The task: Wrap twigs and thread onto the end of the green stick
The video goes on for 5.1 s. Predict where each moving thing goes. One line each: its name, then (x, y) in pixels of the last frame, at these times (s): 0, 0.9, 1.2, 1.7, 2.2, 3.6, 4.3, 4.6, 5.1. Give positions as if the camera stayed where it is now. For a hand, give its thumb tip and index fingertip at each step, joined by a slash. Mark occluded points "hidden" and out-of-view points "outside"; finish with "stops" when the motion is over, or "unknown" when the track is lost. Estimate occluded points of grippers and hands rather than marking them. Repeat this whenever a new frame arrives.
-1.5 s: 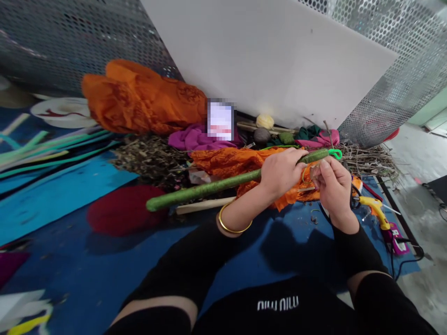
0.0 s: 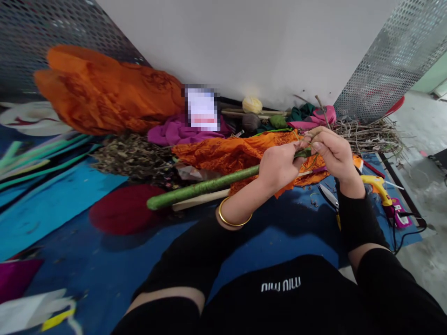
green yarn-wrapped stick with loop end: (242, 174) (246, 171) (243, 169) (242, 163) (239, 166) (243, 170) (244, 176) (242, 170) (243, 168)
thin green yarn strand: (307, 142) (342, 130) (343, 124) (310, 144) (315, 143) (312, 136) (308, 140) (342, 126) (325, 140)
left hand: (299, 158)/(298, 151) (300, 155)/(305, 144) (297, 150)/(304, 140) (294, 142)/(301, 130) (296, 144)/(303, 132) (299, 154)/(305, 144) (300, 158)/(303, 151) (295, 151)/(302, 140) (296, 150)/(302, 139)
right hand: (313, 143)/(312, 156) (364, 112)/(360, 136) (359, 114)/(356, 129) (299, 151)/(302, 157) (331, 132)/(325, 153) (324, 135)/(317, 150) (310, 134)/(312, 149) (361, 114)/(358, 130) (324, 135)/(324, 135)

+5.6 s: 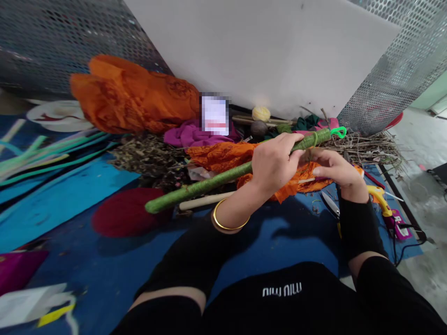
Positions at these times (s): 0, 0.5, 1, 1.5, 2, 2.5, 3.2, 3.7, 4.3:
green yarn-wrapped stick with loop end: (246, 168) (249, 170) (250, 167) (247, 166) (249, 168) (249, 169) (251, 171) (249, 174) (250, 179)
thin green yarn strand: (315, 145) (332, 142) (315, 156) (322, 151) (320, 157) (318, 155) (331, 147) (316, 150) (314, 146)
left hand: (295, 149)/(302, 139) (299, 156)/(306, 146) (299, 151)/(305, 140) (298, 149)/(304, 139) (297, 154)/(305, 142) (299, 158)/(304, 149) (301, 160)/(306, 151) (304, 160)/(304, 154) (305, 163)/(307, 154)
right hand: (312, 175)/(305, 168) (339, 132)/(339, 140) (309, 158)/(311, 167) (338, 141)/(330, 160) (325, 142)/(325, 160) (324, 141)/(323, 158) (337, 145)/(330, 161) (325, 153)/(320, 167) (314, 148)/(315, 159)

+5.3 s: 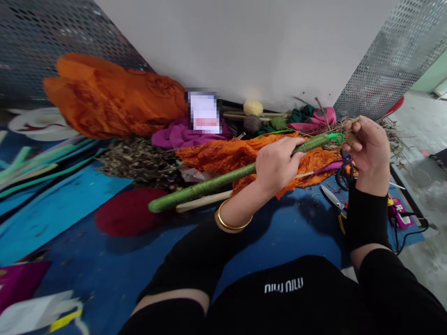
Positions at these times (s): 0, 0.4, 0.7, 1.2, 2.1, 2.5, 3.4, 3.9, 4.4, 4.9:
green yarn-wrapped stick with loop end: (247, 170) (246, 169) (243, 164) (244, 165) (240, 163) (242, 165) (249, 175) (248, 171) (239, 171) (240, 166)
thin green yarn strand: (339, 129) (330, 134) (313, 145) (313, 146) (308, 148) (319, 145) (309, 136) (332, 132) (327, 130) (316, 139)
left hand: (297, 152)/(304, 142) (297, 150)/(303, 138) (293, 143)/(298, 132) (294, 146)/(302, 131) (292, 144)/(298, 135) (292, 147)/(298, 137) (301, 158)/(307, 149) (299, 154)/(306, 144) (298, 155)/(303, 143) (293, 149)/(299, 135)
right hand: (357, 115)/(355, 129) (319, 135)/(318, 137) (303, 153)/(306, 163) (328, 138)/(320, 158) (317, 152)/(314, 168) (330, 148)/(323, 165) (309, 139)/(312, 152) (346, 121)/(347, 138) (338, 115)/(339, 128) (307, 144)/(303, 135)

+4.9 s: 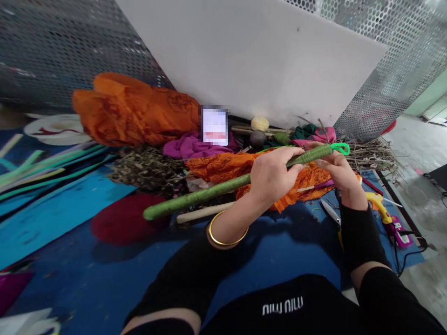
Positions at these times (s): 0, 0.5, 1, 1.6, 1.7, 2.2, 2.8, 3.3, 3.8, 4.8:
green yarn-wrapped stick with loop end: (247, 179) (245, 178) (248, 178) (248, 178) (247, 178) (246, 179) (250, 195) (249, 187) (249, 195) (257, 199)
thin green yarn strand: (318, 156) (320, 159) (317, 168) (318, 170) (321, 160) (330, 164) (321, 169) (328, 160) (325, 166) (315, 177)
left hand: (297, 164)/(303, 152) (295, 161)/(302, 150) (295, 162)/(303, 153) (297, 163)/(303, 154) (298, 162)/(303, 154) (297, 163)/(302, 153) (307, 193)/(310, 191) (304, 182)/(306, 179) (307, 193)/(307, 190) (313, 204)/(315, 202)
right hand: (310, 160)/(306, 152) (329, 163)/(319, 179) (326, 158)/(322, 179) (328, 157)/(322, 176) (332, 158)/(327, 177) (341, 157)/(333, 164) (320, 152)/(320, 158) (341, 155)/(338, 155) (340, 152)/(335, 154) (310, 155)/(306, 157)

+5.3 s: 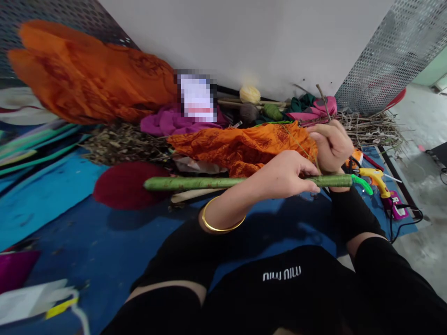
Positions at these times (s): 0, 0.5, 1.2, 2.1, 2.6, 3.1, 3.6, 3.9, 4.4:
green yarn-wrapped stick with loop end: (257, 183) (255, 178) (218, 154) (232, 157) (234, 158) (235, 163) (241, 169) stops
thin green yarn strand: (314, 160) (325, 145) (300, 146) (308, 135) (296, 141) (307, 129) (305, 129) (306, 127) (309, 129)
left hand: (316, 189)/(317, 189) (315, 173)/(320, 166) (278, 120)/(283, 105) (285, 132)/(292, 116) (287, 136)/(295, 124) (295, 143)/(300, 134) (297, 150)/(300, 139) (297, 149)/(296, 137) (298, 150)/(305, 141)
right hand: (308, 131)/(298, 135) (331, 115)/(321, 126) (328, 144)/(331, 128) (320, 128)/(311, 151) (295, 146)/(294, 160) (316, 134)/(304, 148) (313, 126)/(307, 141) (310, 125)/(308, 140) (312, 122)/(313, 136)

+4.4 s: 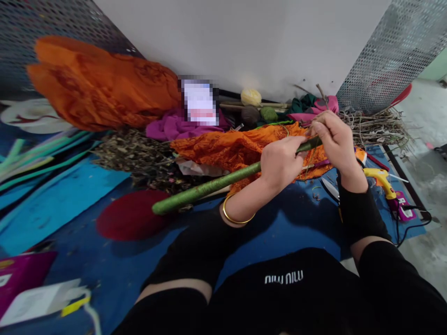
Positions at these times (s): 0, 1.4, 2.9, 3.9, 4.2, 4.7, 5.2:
green yarn-wrapped stick with loop end: (246, 171) (242, 163) (239, 157) (241, 160) (239, 163) (242, 167) (244, 175)
thin green yarn strand: (310, 129) (337, 120) (336, 122) (315, 147) (316, 142) (316, 125) (308, 130)
left hand: (299, 151)/(307, 141) (294, 142)/(302, 130) (291, 134)/(299, 120) (295, 139)/(302, 128) (297, 141)/(305, 130) (299, 150)/(303, 139) (302, 151)/(306, 140)
right hand: (313, 123)/(314, 137) (369, 101)/(366, 116) (354, 127)/(328, 144) (329, 122)/(325, 150) (330, 135)/(320, 152) (328, 127)/(317, 144) (309, 128)/(310, 144)

